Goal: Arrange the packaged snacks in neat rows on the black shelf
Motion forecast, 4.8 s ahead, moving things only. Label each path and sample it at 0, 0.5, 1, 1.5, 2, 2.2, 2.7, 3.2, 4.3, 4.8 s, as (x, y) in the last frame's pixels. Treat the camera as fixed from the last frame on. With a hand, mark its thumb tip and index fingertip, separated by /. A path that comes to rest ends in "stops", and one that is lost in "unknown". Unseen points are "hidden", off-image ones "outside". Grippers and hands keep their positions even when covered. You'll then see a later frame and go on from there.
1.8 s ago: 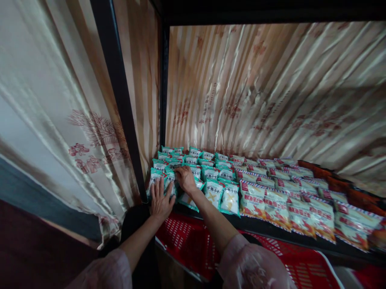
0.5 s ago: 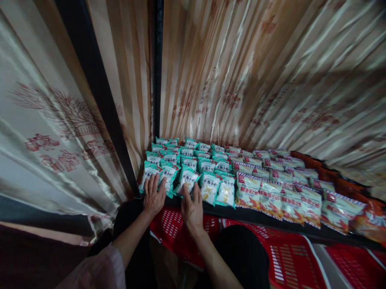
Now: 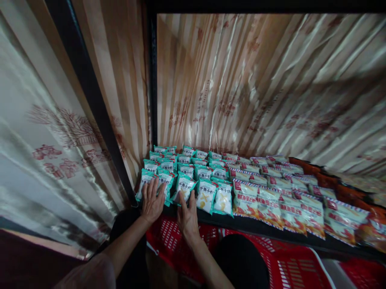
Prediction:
left hand: (164, 195)/(166, 183) (173, 179)/(174, 174) (172, 178)/(173, 178) (178, 203)/(185, 193) stops
right hand: (183, 208)/(181, 193) (185, 210)/(182, 194) (184, 209)/(179, 191) (186, 209)/(181, 194) (193, 191)/(187, 187) (193, 174)/(188, 169) (187, 163)/(185, 165) (183, 162)/(184, 166) (206, 168)/(204, 169) (204, 168)/(202, 167)

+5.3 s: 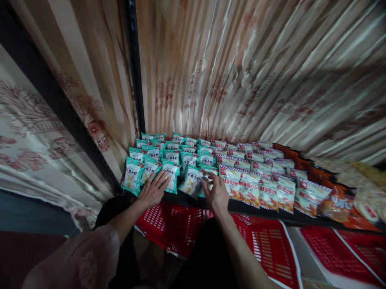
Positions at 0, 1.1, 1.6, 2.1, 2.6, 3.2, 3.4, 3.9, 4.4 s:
red and white striped snack packet: (230, 182) (230, 182) (230, 182) (230, 182) (230, 182) (230, 182) (229, 181) (225, 181) (222, 181)
left hand: (163, 189)/(170, 179) (171, 194)/(180, 185) (182, 194)/(191, 186) (182, 195)/(190, 185) (182, 195)/(191, 185) (200, 200)/(210, 192) (201, 199)/(210, 190) unknown
right hand: (203, 179)/(207, 173) (190, 191)/(189, 178) (214, 189)/(214, 179) (207, 187)/(214, 174) (203, 183)/(213, 172) (214, 188)/(217, 175) (232, 185)/(235, 176) (231, 185)/(242, 181) (226, 184)/(238, 179)

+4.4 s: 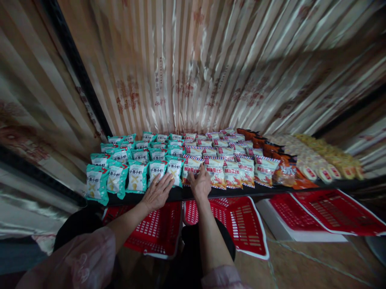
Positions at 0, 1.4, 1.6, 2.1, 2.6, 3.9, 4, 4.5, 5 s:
left hand: (168, 191)/(175, 181) (170, 192)/(176, 182) (170, 194)/(176, 182) (171, 195)/(177, 183) (173, 196)/(180, 184) (250, 209)/(248, 193) (250, 209)/(248, 193) (249, 208)/(248, 195) (248, 207)/(245, 198)
right hand: (191, 172)/(202, 165) (221, 177)/(228, 171) (231, 179)/(236, 175) (232, 180)/(241, 177) (235, 180)/(241, 176) (260, 183)/(254, 176) (259, 183)/(253, 176) (265, 186)/(261, 176) (283, 187)/(284, 177)

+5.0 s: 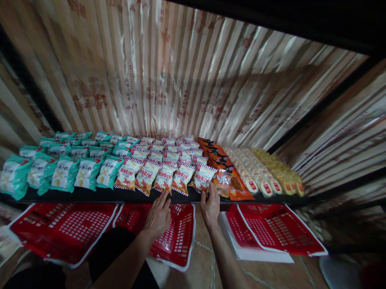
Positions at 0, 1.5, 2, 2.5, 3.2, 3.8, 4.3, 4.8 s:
left hand: (167, 209)/(171, 200) (161, 215)/(167, 207) (145, 222)/(153, 212) (135, 222)/(146, 212) (139, 226)/(147, 216) (133, 233)/(143, 222) (145, 250)/(150, 237) (83, 216)/(94, 209)
right hand: (205, 191)/(210, 182) (202, 194)/(208, 184) (217, 194)/(217, 188) unknown

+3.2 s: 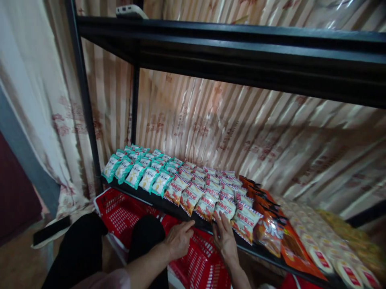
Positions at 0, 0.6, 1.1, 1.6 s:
left hand: (186, 241)/(192, 235) (181, 245)/(188, 238) (191, 266)/(194, 256) (156, 210)/(163, 208)
right hand: (214, 226)/(213, 215) (201, 221)/(203, 212) (196, 218)/(199, 213) (176, 193)/(176, 188)

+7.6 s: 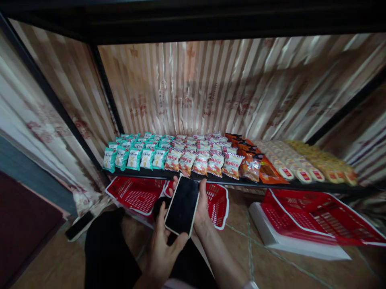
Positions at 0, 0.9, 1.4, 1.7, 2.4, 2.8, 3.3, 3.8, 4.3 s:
smartphone in a white case: (182, 206) (167, 211) (160, 211) (151, 209) (131, 195) (127, 192) (125, 189) (121, 189) (120, 188)
right hand: (202, 178)/(182, 173) (181, 175)/(157, 175) (176, 178)/(155, 176) (167, 180)/(151, 179) unknown

